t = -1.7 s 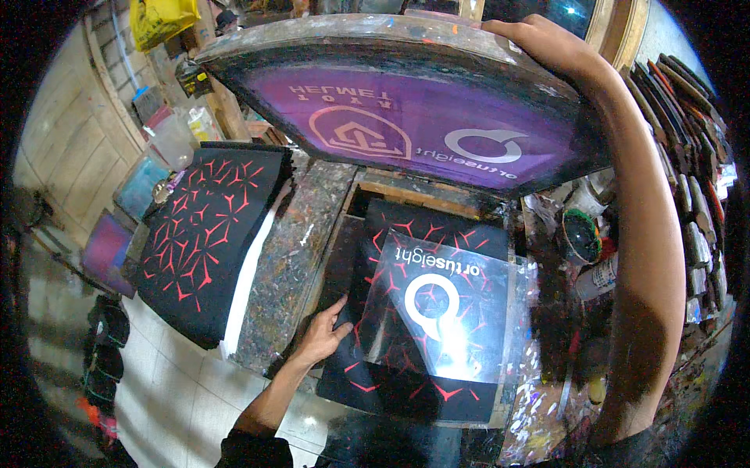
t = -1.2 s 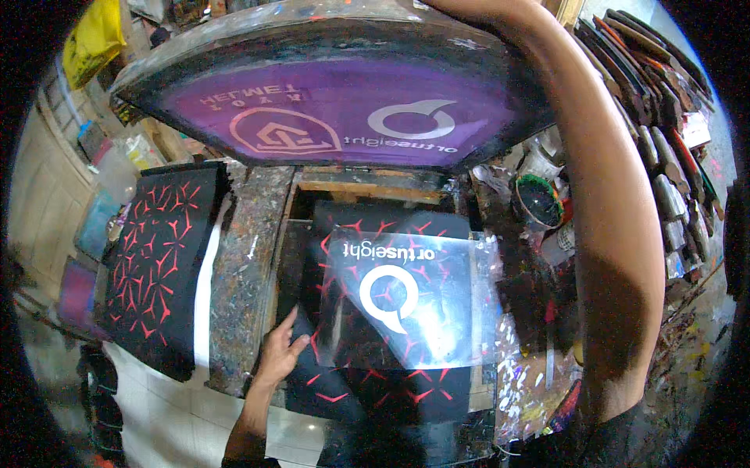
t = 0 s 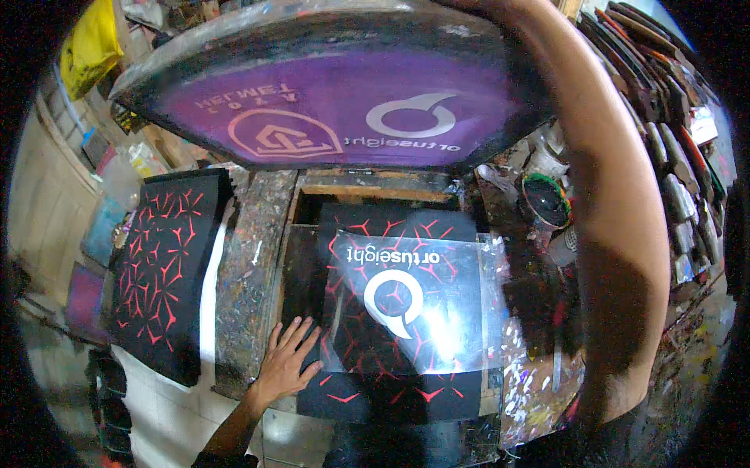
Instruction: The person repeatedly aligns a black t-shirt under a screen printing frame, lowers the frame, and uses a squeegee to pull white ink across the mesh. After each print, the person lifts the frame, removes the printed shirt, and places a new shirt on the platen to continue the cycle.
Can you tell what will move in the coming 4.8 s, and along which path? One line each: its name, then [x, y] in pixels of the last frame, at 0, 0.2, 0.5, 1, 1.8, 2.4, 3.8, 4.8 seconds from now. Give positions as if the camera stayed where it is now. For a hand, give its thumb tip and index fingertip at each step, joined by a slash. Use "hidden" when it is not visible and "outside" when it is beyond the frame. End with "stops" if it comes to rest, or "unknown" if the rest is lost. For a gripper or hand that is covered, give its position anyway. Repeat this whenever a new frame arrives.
wooden screen printing frame with purple mesh: [340, 99] [327, 111] [334, 264] [337, 284] [340, 282] [341, 285] [317, 128] [340, 127]
wooden-handled squeegee: hidden [351, 4] [405, 249] [390, 291] [386, 291] [400, 279] [370, 23] [358, 25]
clear film with white logo: [408, 304] [415, 310] [457, 307] [524, 299] stops
black fabric panel with red pattern: [393, 312] [375, 407] [375, 407] [375, 407] [375, 407] [375, 407] [378, 306] [148, 323]
left hand: [320, 369]/[315, 334] [389, 370]/[375, 336] [238, 342]/[238, 311] [303, 376]/[297, 362] [307, 384]/[311, 381] [301, 384]/[305, 386] [334, 196]/[329, 187] [323, 219]/[326, 208]
right hand: outside [383, 15]/[379, 5] [357, 272]/[414, 224] [383, 291]/[387, 276] [382, 291]/[381, 278] [383, 285]/[394, 269] [393, 28]/[454, 36] [374, 32]/[436, 25]

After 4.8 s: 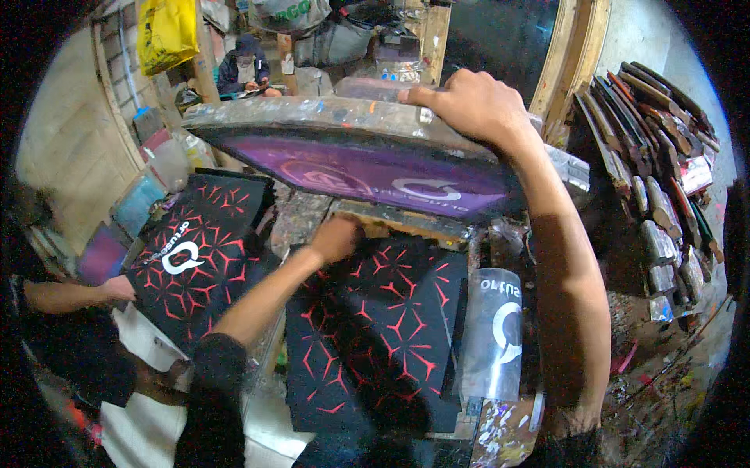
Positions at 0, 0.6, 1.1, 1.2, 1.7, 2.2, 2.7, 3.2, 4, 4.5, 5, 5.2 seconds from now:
wooden screen printing frame with purple mesh: [375, 164] [367, 154] [360, 159] [364, 157] [365, 152] [375, 150] [367, 151] [364, 148] [346, 251] [350, 291] [352, 293] [351, 301]
wooden-handled squeegee: [398, 90] [397, 87] [406, 88] [407, 88] [403, 81] [401, 82] [407, 75] [405, 69] [408, 248] [389, 328] [395, 293] [415, 237]
clear film with white logo: [495, 333] [470, 329] [438, 323] [438, 323] [410, 326] [508, 331] stops
black fabric panel with red pattern: [375, 330] [375, 330] [367, 330] [371, 328] [382, 324] [390, 325] [389, 328] [386, 326] [356, 405] stops
left hand: [348, 240]/[352, 232] [514, 360]/[522, 346] [327, 360]/[330, 331] [329, 358]/[331, 331] [362, 345]/[366, 330] [336, 299]/[329, 272] [329, 367]/[331, 335] [327, 368]/[330, 336] [276, 313]/[268, 283] [302, 365]/[297, 361] [305, 375]/[305, 377] [301, 376]/[301, 385]
right hand: [407, 99]/[456, 95] [406, 90]/[457, 101] [410, 94]/[463, 101] [412, 94]/[463, 101] [411, 91]/[452, 93] [404, 86]/[437, 83] [423, 82]/[435, 85] [418, 73]/[441, 83] [382, 256]/[423, 226] [391, 327]/[391, 315] [387, 305]/[394, 283] [406, 244]/[414, 225]

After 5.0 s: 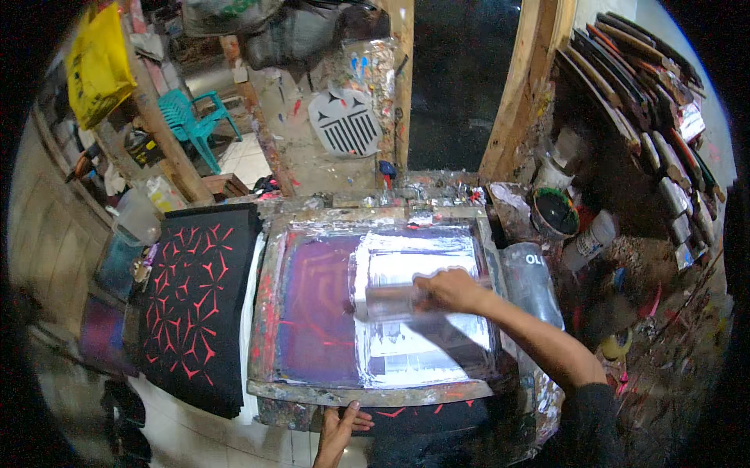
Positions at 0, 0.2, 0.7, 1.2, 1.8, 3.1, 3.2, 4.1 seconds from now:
wooden screen printing frame with purple mesh: [375, 304] [376, 311] [376, 310] [377, 313] [389, 311] [363, 177] [358, 178] [358, 153]
wooden-handled squeegee: [422, 292] [424, 227] [439, 340] [425, 291] [446, 369] [406, 76] [404, 84] hidden
black fabric panel with red pattern: [422, 418] [422, 418] [422, 418] [422, 418] [422, 418] [234, 366] [206, 372] hidden
black fabric panel with red pattern: hidden hidden hidden hidden hidden [418, 349] [418, 349] [420, 327]
left hand: [355, 403]/[354, 403] [351, 406]/[353, 412] [352, 403]/[359, 412] [348, 407]/[355, 418] [332, 401]/[333, 404] [134, 296]/[115, 284] [338, 303]/[320, 274] [380, 387]/[372, 354]
right hand: [417, 308]/[418, 282] [416, 237]/[420, 215] [436, 340]/[439, 331] [416, 298]/[426, 282] [422, 376]/[457, 357] [421, 81]/[462, 78] [423, 88]/[468, 86] [433, 35]/[428, 44]

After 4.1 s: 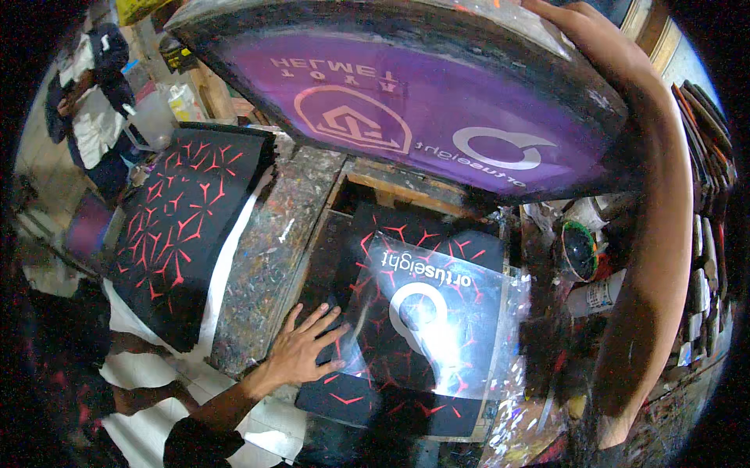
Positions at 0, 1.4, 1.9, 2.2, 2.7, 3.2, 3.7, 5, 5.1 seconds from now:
wooden screen printing frame with purple mesh: [404, 105] [368, 297] [365, 282] [368, 285] [368, 286] [375, 286] [310, 258] [407, 122] [410, 121]
wooden-handled squeegee: hidden [411, 352] [438, 225] [413, 294] [439, 236] [403, 369] [450, 255] hidden hidden
black fabric panel with red pattern: [404, 318] [172, 282] stops
left hand: [342, 367]/[345, 329] [307, 369]/[304, 356] [314, 373]/[309, 361] [308, 379]/[309, 380] [309, 377]/[308, 383] [306, 370]/[304, 375] [414, 379]/[397, 347] [241, 184]/[163, 140] [306, 194]/[217, 137]
right hand: [536, 8]/[522, 19] [396, 363]/[416, 340] [423, 235]/[440, 219] [403, 297]/[415, 283] [419, 240]/[436, 225] [402, 366]/[405, 356] [451, 292]/[526, 285] [559, 57]/[516, 23] [558, 56]/[515, 22]

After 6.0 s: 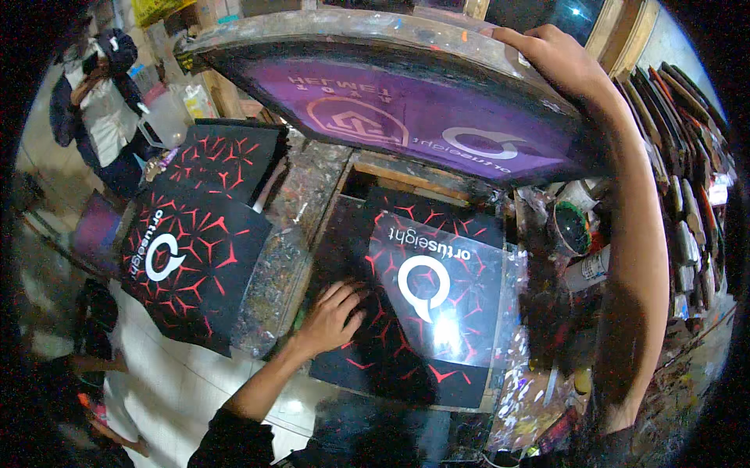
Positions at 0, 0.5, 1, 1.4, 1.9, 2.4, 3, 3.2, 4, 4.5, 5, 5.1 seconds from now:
wooden screen printing frame with purple mesh: [404, 105] [407, 97] [418, 81] [419, 178] [377, 257] [377, 260] [377, 264] [378, 262] [374, 263] [376, 265] [367, 270] [368, 269]
wooden-handled squeegee: [469, 23] [476, 55] [482, 98] [486, 143] [417, 333] [420, 293] [413, 308] [425, 277] [435, 213] [415, 325] [433, 256] [421, 295]
clear film with white logo: [436, 290] [436, 290] [442, 288] [535, 297] stops
black fabric panel with red pattern: [410, 298] [411, 295] [378, 375] stops
left hand: [374, 325]/[379, 301] [354, 345]/[355, 311] [411, 355]/[396, 307] [294, 256]/[284, 220] [294, 338]/[286, 325] [293, 336]/[287, 332] [289, 338]/[278, 331] [291, 335]/[281, 327] [284, 334]/[278, 329] [285, 336]/[277, 331] [281, 341]/[273, 335] [280, 340]/[273, 335]
right hand: [525, 46]/[497, 34] [509, 27]/[503, 30] [498, 3]/[494, 12] [471, 165]/[512, 155] [426, 321]/[420, 306] [414, 293]/[425, 273] [412, 304]/[413, 291] [427, 273]/[427, 262] [419, 224]/[433, 214] [411, 322]/[416, 310] [418, 257]/[432, 246] [417, 293]/[424, 285]

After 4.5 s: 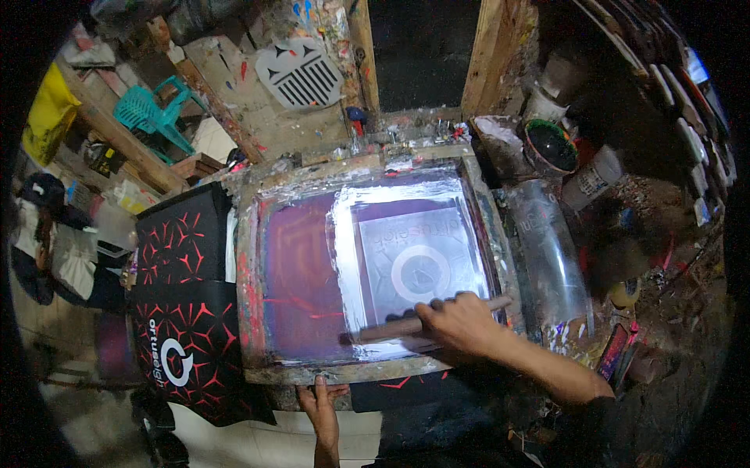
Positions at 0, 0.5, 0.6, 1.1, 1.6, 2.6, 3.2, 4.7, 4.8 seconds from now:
wooden screen printing frame with purple mesh: [369, 269] [364, 277] [365, 274] [371, 272] [365, 274] [341, 114] [335, 113] [332, 95] [333, 91]
wooden-handled squeegee: [431, 321] [420, 243] [425, 290] [438, 335] [451, 318] hidden hidden hidden hidden
clear film with white logo: [545, 252] [545, 252] [545, 252] [545, 252] [545, 252] [545, 252] [548, 255] [521, 283] [521, 283]
left hand: [317, 379]/[308, 374] [316, 384]/[307, 378] [315, 383]/[307, 378] [313, 374]/[313, 370] [266, 380]/[253, 361] [493, 310]/[477, 272] [576, 349]/[569, 307] [425, 118]/[286, 119] [398, 87]/[254, 94]
right hand: [426, 320]/[426, 305] [405, 250]/[414, 233] [420, 290]/[423, 279] [428, 343]/[438, 324] [412, 337]/[463, 305] outside outside outside outside

